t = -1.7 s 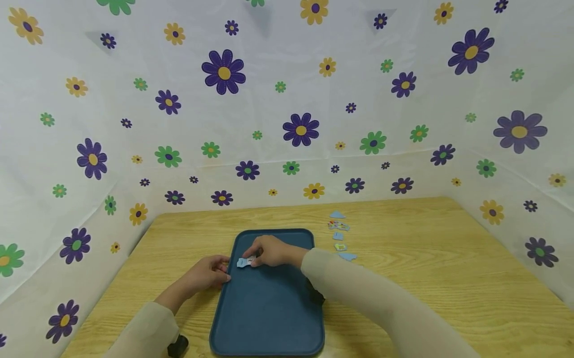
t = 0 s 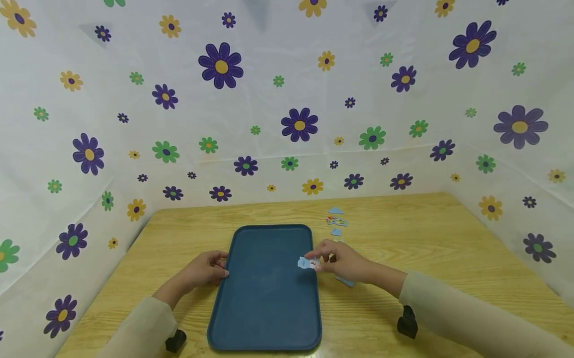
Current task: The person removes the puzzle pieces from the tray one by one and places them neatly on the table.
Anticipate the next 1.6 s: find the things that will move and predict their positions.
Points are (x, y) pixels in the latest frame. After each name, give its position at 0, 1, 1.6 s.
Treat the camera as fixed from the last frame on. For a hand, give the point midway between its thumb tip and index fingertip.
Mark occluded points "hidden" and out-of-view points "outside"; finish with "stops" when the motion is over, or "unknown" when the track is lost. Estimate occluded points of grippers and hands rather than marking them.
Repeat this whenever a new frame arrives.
light blue puzzle piece: (309, 264) (350, 293) (352, 298)
right hand: (311, 261) (352, 288) (353, 296)

